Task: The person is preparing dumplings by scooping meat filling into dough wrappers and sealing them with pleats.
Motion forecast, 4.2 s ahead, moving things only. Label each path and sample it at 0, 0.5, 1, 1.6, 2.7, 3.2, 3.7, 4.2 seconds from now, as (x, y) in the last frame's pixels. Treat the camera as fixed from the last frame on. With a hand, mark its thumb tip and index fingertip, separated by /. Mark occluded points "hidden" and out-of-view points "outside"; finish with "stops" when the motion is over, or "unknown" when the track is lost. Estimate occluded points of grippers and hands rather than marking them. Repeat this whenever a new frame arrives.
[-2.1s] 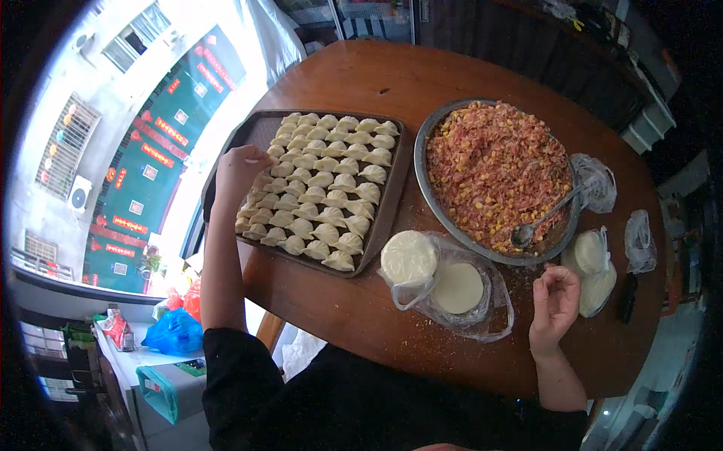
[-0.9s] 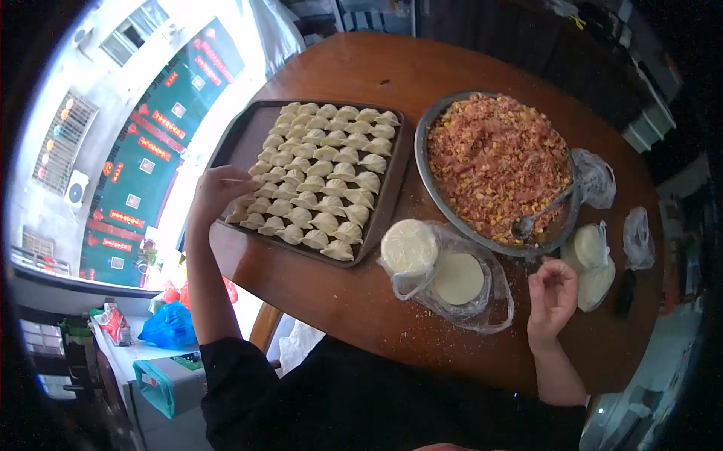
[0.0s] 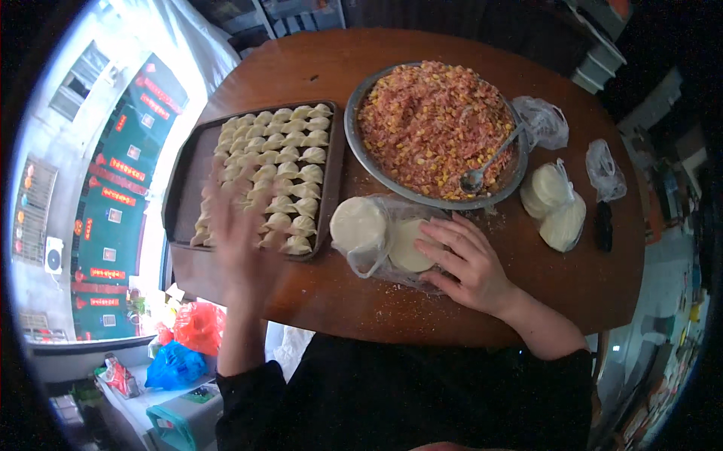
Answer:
round dumpling wrapper: (411, 245) (415, 240) (417, 236) (422, 243) (435, 273) (422, 284) (400, 278) (409, 280)
left hand: (275, 222)/(268, 183) (431, 293)/(436, 248) (424, 264)/(421, 254) (415, 261)/(418, 252) (409, 270)/(415, 261) (400, 275)/(408, 269) (369, 264)/(380, 259) (377, 270)/(390, 267)
right hand: (433, 272)/(423, 243) (438, 260)/(430, 241) (440, 248)/(437, 244) (450, 247)/(443, 240) (473, 239)/(462, 223) (483, 231)/(484, 233) (487, 228)/(478, 216) (488, 228)/(509, 240)

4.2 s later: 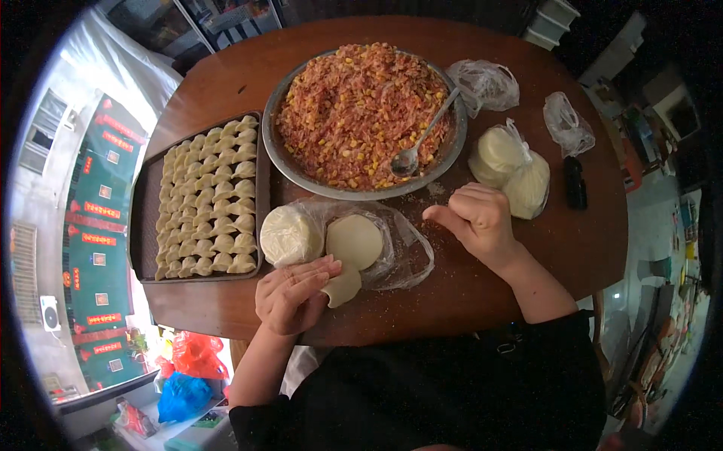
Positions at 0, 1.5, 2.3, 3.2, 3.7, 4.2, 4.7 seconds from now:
round dumpling wrapper: (341, 284) (371, 227) (333, 202) (311, 162) (303, 155) stops
metal spoon: (425, 136) (425, 136) (431, 136) (421, 116) (409, 111) (409, 138) (407, 129)
left hand: (316, 277)/(322, 273) (335, 225)/(363, 211) (298, 213)/(326, 187) (277, 165)/(306, 148) (257, 166)/(296, 142) unknown
right hand: (430, 210)/(458, 218) (425, 219)/(427, 213) (447, 99)/(458, 80) (449, 99)/(436, 100) (428, 143)/(416, 122) (425, 148)/(422, 136) (429, 151)/(426, 140)

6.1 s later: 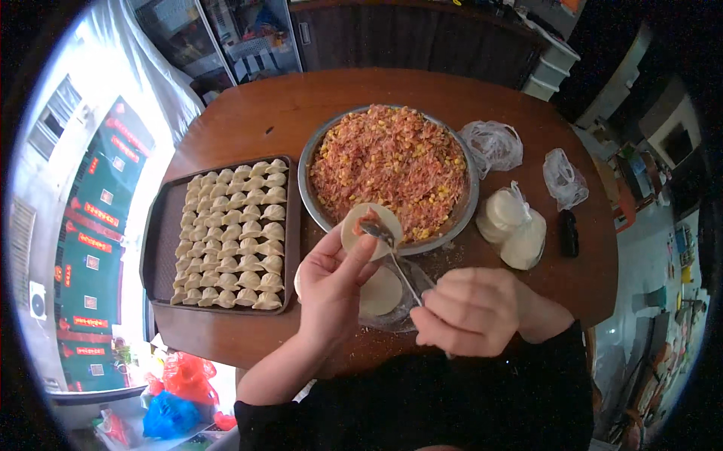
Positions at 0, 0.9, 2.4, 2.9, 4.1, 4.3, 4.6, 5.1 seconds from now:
round dumpling wrapper: (371, 230) (404, 247) (415, 284) (406, 279) (410, 285) (414, 286) (424, 294) (372, 290)
metal spoon: (401, 271) (463, 256) (450, 202) (440, 245) (477, 267) (467, 199) (458, 189) (446, 212)
left hand: (366, 237)/(367, 214) (398, 256)/(401, 232) (405, 285)/(419, 273) (393, 278)/(406, 263) (409, 287)/(416, 270) (412, 290)/(422, 274) (415, 297)/(431, 280) (364, 307)/(379, 270)
right hand: (421, 330)/(425, 316) (512, 271)/(509, 258) (463, 225)/(455, 209) (452, 253)/(450, 241) (500, 279)/(499, 265) (495, 210)/(489, 196) (478, 200)/(472, 188) (484, 231)/(479, 218)

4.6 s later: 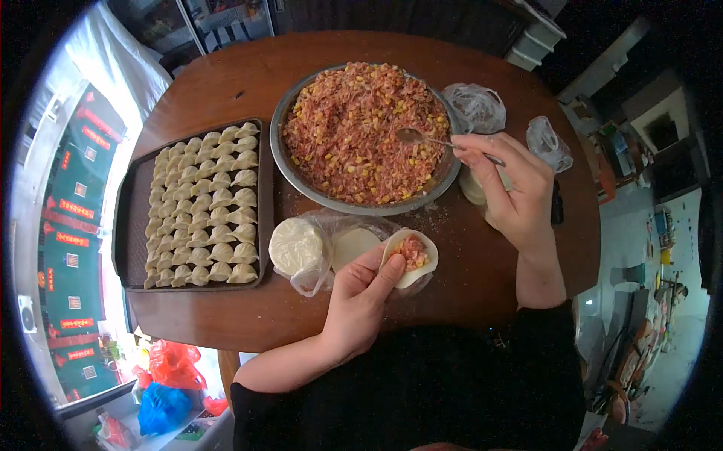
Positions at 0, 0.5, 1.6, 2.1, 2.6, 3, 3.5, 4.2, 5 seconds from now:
round dumpling wrapper: (410, 257) (355, 253) (350, 234) (351, 236) (353, 241) (356, 239) (374, 228) (371, 232) (380, 241)
metal spoon: (445, 143) (429, 169) (438, 167) stops
left hand: (400, 260)/(417, 242) (346, 272)/(361, 231) (346, 233)/(357, 215) (344, 229)/(356, 220) (345, 230)/(359, 213) (349, 229)/(355, 219) (357, 209)/(362, 208) (349, 219)/(352, 213) (374, 232)/(373, 226)
right hand: (468, 155)/(462, 142) (471, 190)/(466, 176) (368, 240)/(367, 215) (366, 244)/(368, 218) (370, 241)/(372, 221) (373, 241)/(370, 221) (392, 221)/(384, 204) (388, 226)/(382, 210) (390, 223)/(387, 218)

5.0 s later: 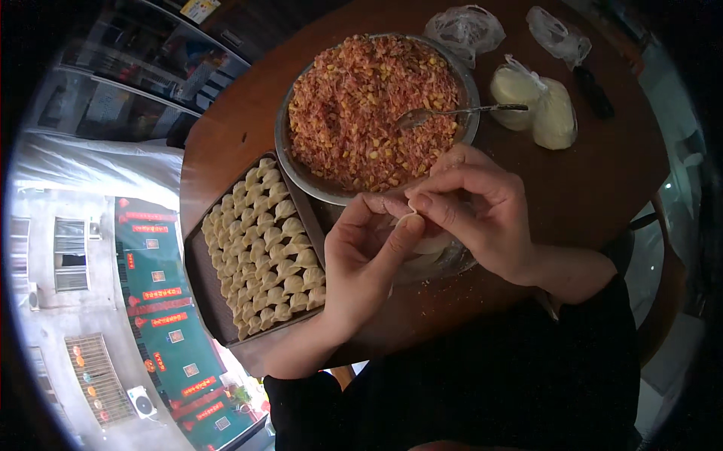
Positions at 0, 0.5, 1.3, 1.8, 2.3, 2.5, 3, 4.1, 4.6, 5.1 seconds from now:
round dumpling wrapper: (420, 225) (412, 227) (411, 230) (408, 227) (414, 234) (411, 237) (414, 229) (409, 231) (407, 237) (414, 232)
left hand: (411, 219)/(409, 212) (412, 228)/(400, 208) (407, 232)/(398, 220) (392, 225)/(393, 204) (407, 237)/(400, 223) (407, 240)/(397, 224) (396, 230)/(400, 209) (395, 232)/(391, 214) (407, 242)/(402, 224) (396, 235)/(400, 220)
right hand: (423, 203)/(418, 198) (425, 216)/(418, 215) (424, 216)/(420, 210) (425, 214)/(416, 202) (430, 226)/(423, 217) (427, 239)/(420, 227) (436, 208)/(427, 200) (430, 225)/(421, 205) (427, 247)/(415, 232) (434, 215)/(427, 203)

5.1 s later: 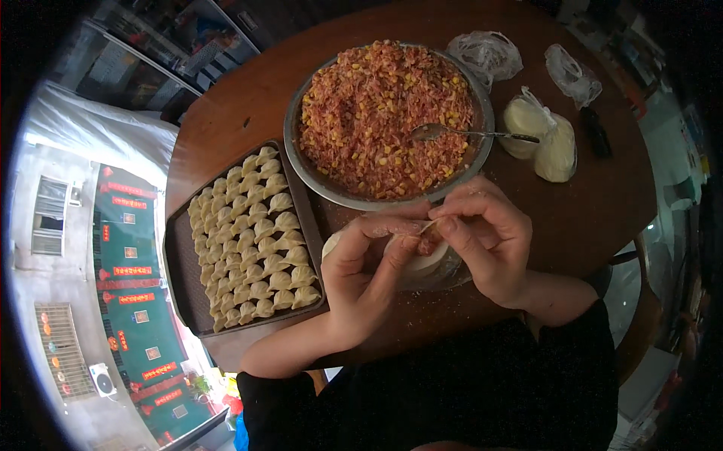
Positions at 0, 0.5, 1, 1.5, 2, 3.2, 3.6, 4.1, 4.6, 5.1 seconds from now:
round dumpling wrapper: (424, 242) (421, 249) (421, 241) (407, 229) (420, 233) (413, 231) (418, 233) (415, 239) (407, 222) (408, 222)
left hand: (405, 243)/(412, 228) (420, 262)/(414, 248) (413, 246)/(420, 228) (387, 219)/(394, 205) (409, 241)/(409, 222) (404, 234)/(404, 217) (419, 246)/(409, 234) (418, 241)/(412, 218) (391, 216)/(404, 199) (396, 216)/(406, 197)
right hand: (446, 228)/(440, 216) (439, 264)/(435, 246) (427, 259)/(434, 227) (425, 238)/(427, 204) (443, 229)/(438, 216) (437, 232)/(433, 216) (441, 240)/(440, 220) (427, 269)/(428, 236) (421, 250)/(410, 248) (421, 248)/(417, 236)

